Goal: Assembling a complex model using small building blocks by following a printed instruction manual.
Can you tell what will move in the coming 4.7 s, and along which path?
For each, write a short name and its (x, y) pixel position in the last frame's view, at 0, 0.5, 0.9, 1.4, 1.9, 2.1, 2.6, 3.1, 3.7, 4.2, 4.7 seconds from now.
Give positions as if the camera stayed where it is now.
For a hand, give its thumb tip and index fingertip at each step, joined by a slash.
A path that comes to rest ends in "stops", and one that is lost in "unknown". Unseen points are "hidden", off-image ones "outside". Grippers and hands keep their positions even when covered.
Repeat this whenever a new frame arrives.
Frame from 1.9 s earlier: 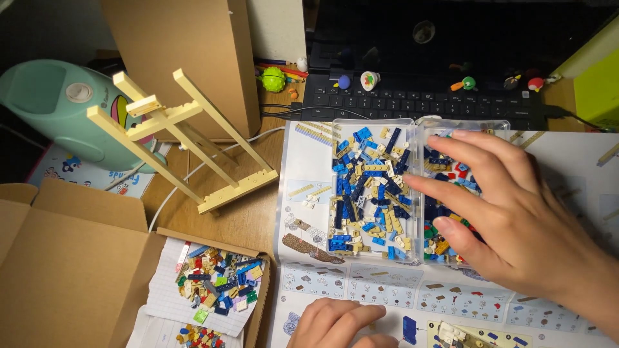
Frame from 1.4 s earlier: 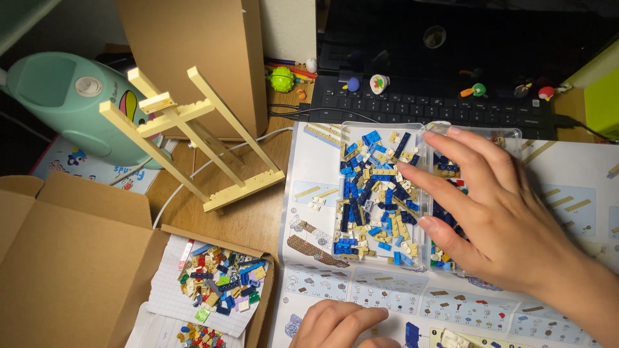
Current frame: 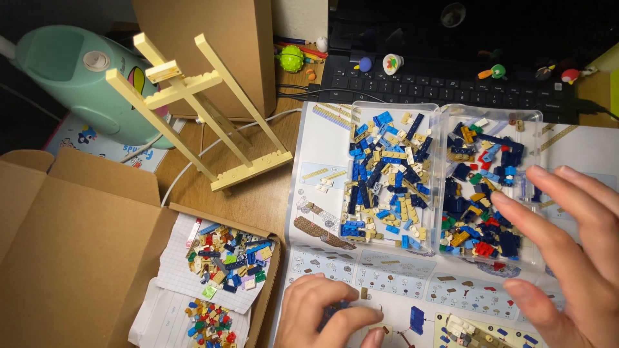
partly built brick model: (474, 335) (474, 335) (474, 335) (474, 335) (474, 335) (474, 335) (474, 335) (474, 335) (474, 335) outside outside
small light blue brick: hidden hidden hidden hidden hidden (414, 264) hidden hidden hidden (406, 314) (406, 314)
left hand: (382, 325)/(377, 311) (376, 340)/(370, 317) outside/(374, 343) outside outside outside outside outside outside/(383, 325) outside outside
right hand: (511, 278)/(498, 196) (453, 300)/(443, 248) (405, 271)/(402, 251) (409, 276)/(406, 258) (415, 277)/(410, 271) (426, 301)/(421, 291) outside outside outside/(526, 343) outside outside

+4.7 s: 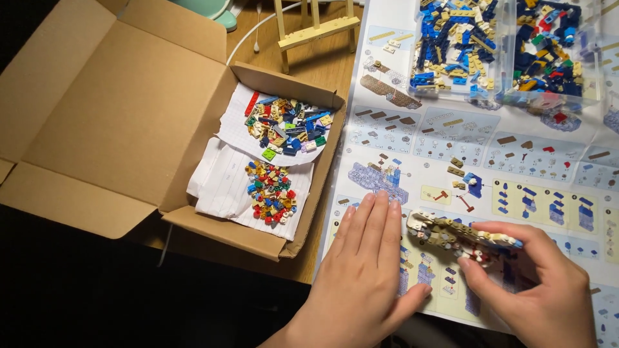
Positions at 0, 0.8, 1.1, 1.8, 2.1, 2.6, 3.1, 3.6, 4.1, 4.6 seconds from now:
partly built brick model: (459, 238) (443, 232) (442, 230) (441, 232) (433, 234) (433, 234) (431, 234) (436, 234) (438, 234) (443, 232)
left hand: (429, 288)/(399, 208) (403, 277)/(390, 217) (400, 277)/(392, 217) (405, 277)/(397, 223) (404, 273)/(394, 227) (405, 274)/(396, 226) (406, 274)/(396, 222) (406, 273)/(399, 219) (409, 274)/(398, 220) (423, 271)/(409, 215)
right hand: (466, 262)/(480, 229) (446, 253)/(464, 216) (447, 250)/(466, 210) (450, 248)/(463, 216) (443, 253)/(454, 226) (443, 254)/(459, 219) (445, 259)/(471, 212) (447, 262)/(479, 204) stops

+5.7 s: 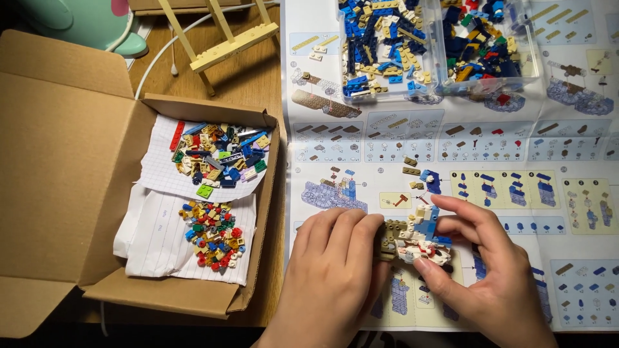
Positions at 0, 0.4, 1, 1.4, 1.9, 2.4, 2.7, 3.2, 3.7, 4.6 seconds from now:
left hand: (384, 253)/(377, 217) (382, 252)/(380, 218) (393, 262)/(375, 223) (394, 264)/(375, 224) (393, 271)/(376, 223) (382, 262)/(376, 220) (394, 266)/(381, 216) stops
right hand: (421, 264)/(437, 201) (421, 266)/(426, 211) (422, 267)/(430, 202) (424, 264)/(431, 203) (425, 264)/(432, 203) (424, 262)/(432, 201) (425, 262)/(431, 200) (493, 239)/(486, 192) (441, 200)/(431, 172) (435, 185)/(431, 173)

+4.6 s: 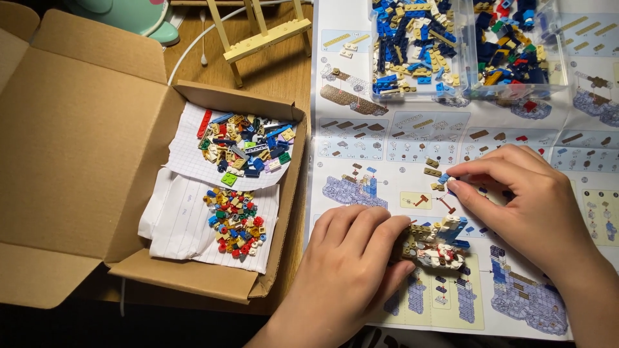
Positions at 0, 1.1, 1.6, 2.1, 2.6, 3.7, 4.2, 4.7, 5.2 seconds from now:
right hand: (455, 188)/(451, 175) (453, 195)/(447, 181) (452, 199)/(452, 187) (455, 199)/(454, 190) (437, 225)/(435, 219) (431, 230)/(432, 225) stops

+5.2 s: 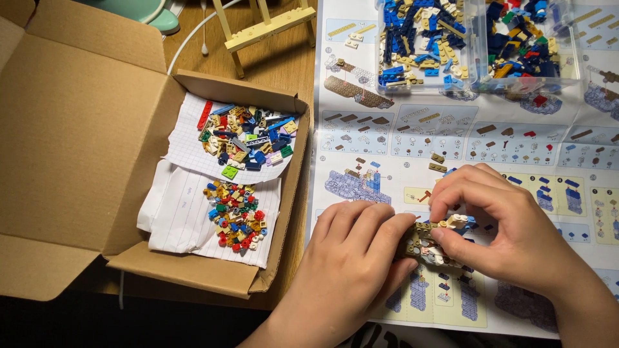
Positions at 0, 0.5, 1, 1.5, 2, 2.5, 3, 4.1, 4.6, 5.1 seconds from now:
right hand: (433, 231)/(436, 225) (435, 229)/(437, 224) (434, 231)/(437, 224) (434, 231)/(436, 224) (434, 231)/(436, 224) (433, 231)/(436, 224) (434, 231)/(436, 224) (479, 200)/(481, 195) (493, 203)/(497, 195) (491, 210)/(493, 199)

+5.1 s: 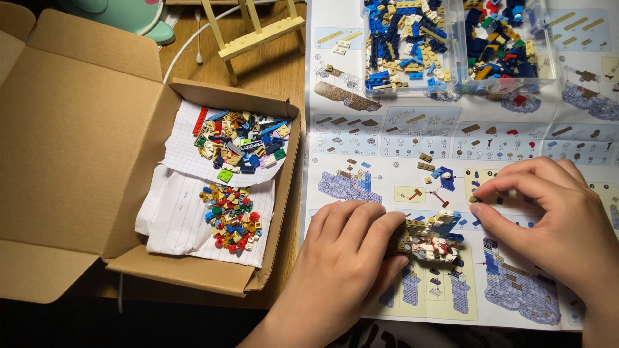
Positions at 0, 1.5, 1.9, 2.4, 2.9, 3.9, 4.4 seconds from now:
dark tan narrow plate: (426, 166) (426, 166) (426, 166) (426, 166) (426, 166) (429, 172) (420, 204)
left hand: (406, 255)/(398, 215) (407, 260)/(400, 220) stops
right hand: (477, 209)/(479, 198) (473, 182)/(469, 175) (468, 185)/(463, 179) (517, 171)/(555, 100) (499, 170)/(473, 154) (441, 178)/(441, 174) (435, 207)/(433, 202)

